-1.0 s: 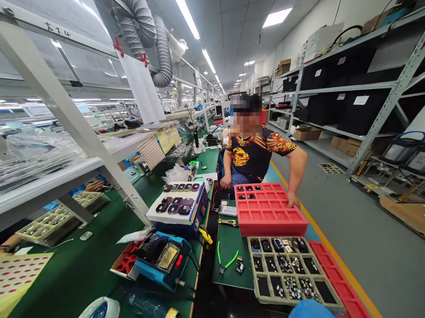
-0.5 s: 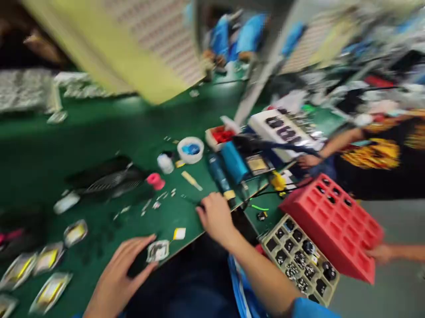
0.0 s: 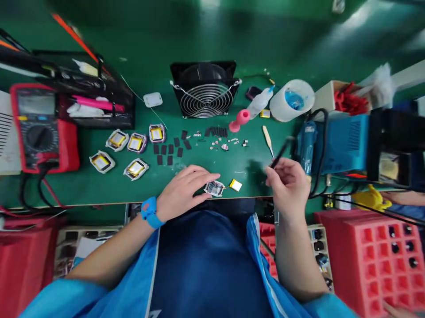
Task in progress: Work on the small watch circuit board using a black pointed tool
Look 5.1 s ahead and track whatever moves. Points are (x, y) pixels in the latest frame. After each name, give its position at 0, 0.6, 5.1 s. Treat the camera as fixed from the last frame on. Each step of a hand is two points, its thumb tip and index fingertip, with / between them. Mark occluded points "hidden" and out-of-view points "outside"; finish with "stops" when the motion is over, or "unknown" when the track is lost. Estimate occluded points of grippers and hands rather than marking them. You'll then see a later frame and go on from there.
black pointed tweezers: (278, 156) (287, 188) (278, 174)
left hand: (210, 195)/(219, 179) (214, 186)/(218, 186) unknown
right hand: (265, 168)/(270, 168) (266, 181)/(265, 179) (268, 168)/(259, 166)

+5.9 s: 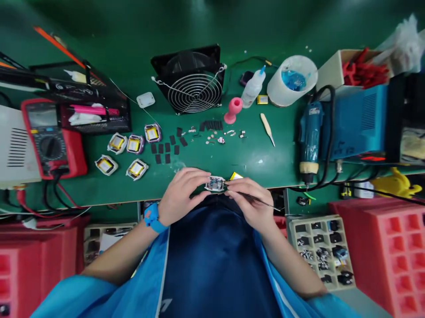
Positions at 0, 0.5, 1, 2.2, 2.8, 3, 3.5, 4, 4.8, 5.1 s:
black pointed tweezers: (249, 196) (244, 197) (242, 197) (241, 200) (239, 199) (239, 199) (237, 208) (242, 197) stops
right hand: (230, 193)/(226, 193) (226, 189)/(219, 189) (225, 189)/(217, 189) (224, 190)/(218, 191) (223, 190)/(217, 190) (222, 190)/(216, 190) (222, 199)/(213, 197) (224, 192)/(218, 190) stops

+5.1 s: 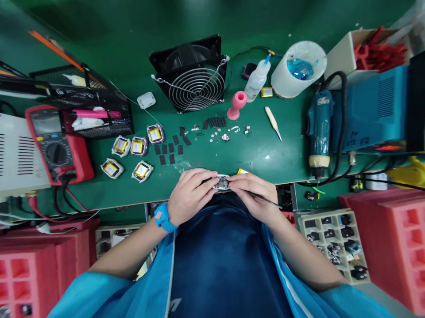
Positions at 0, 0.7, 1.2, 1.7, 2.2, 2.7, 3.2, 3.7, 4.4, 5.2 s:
black pointed tweezers: (254, 195) (251, 194) (245, 193) (244, 192) (249, 193) (252, 189) (251, 193) (257, 191) (253, 189) (256, 193)
left hand: (215, 189)/(221, 182) (215, 189)/(220, 181) (214, 187)/(204, 196) (215, 188)/(203, 197) (213, 188)/(219, 185) (214, 188)/(215, 184) (213, 187)/(218, 185) stops
right hand: (233, 188)/(225, 189) (232, 187)/(224, 187) (228, 189)/(221, 188) (226, 189)/(217, 188) (231, 189)/(223, 189) (234, 191)/(232, 190) (232, 192)/(228, 194) (236, 190)/(230, 189) (233, 188)/(227, 189) (236, 192)/(234, 191)

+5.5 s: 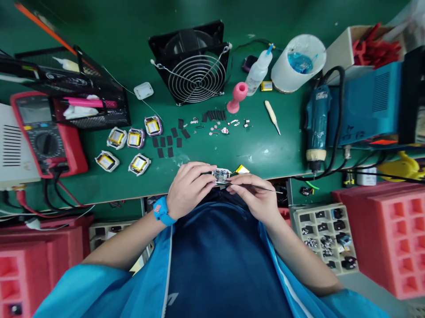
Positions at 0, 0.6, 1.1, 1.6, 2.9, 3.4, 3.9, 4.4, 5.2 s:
black pointed tweezers: (251, 185) (250, 188) (250, 190) (252, 186) (245, 207) (252, 200) (252, 197) (248, 201) (246, 206)
right hand: (232, 187)/(230, 185) (232, 187)/(229, 187) (234, 188)/(232, 186) (232, 184)/(230, 183) (229, 198)/(221, 198) (233, 194)/(226, 193) (235, 193)/(228, 192) (232, 196)/(225, 195) (231, 198)/(223, 196)

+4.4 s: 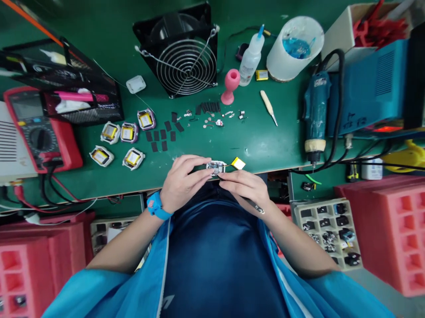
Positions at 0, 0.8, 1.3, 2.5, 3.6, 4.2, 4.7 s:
black pointed tweezers: (242, 194) (240, 199) (239, 198) (243, 189) (246, 178) (249, 163) (247, 159)
left hand: (209, 177)/(215, 172) (210, 176)/(209, 176) (210, 175)/(209, 177) (209, 175)/(208, 176) (210, 176)/(211, 175) (210, 178)/(213, 171) (210, 177)/(213, 171)
right hand: (226, 189)/(218, 188) (225, 192)/(216, 190) (225, 191)/(215, 189) (224, 183)/(217, 182) (232, 178)/(229, 178) (225, 163)/(226, 166) (224, 161)/(225, 165)

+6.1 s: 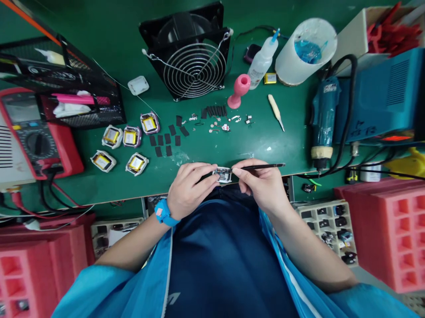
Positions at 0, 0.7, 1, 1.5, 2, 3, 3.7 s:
black pointed tweezers: (256, 167) (265, 183) (253, 171) (251, 172) (253, 171) (251, 172) (264, 160)
right hand: (233, 167)/(233, 170) (240, 179)/(237, 179) (230, 175)/(227, 175) (230, 175)/(227, 176) (230, 175)/(228, 176) (231, 175)/(229, 177) (242, 164)/(242, 164)

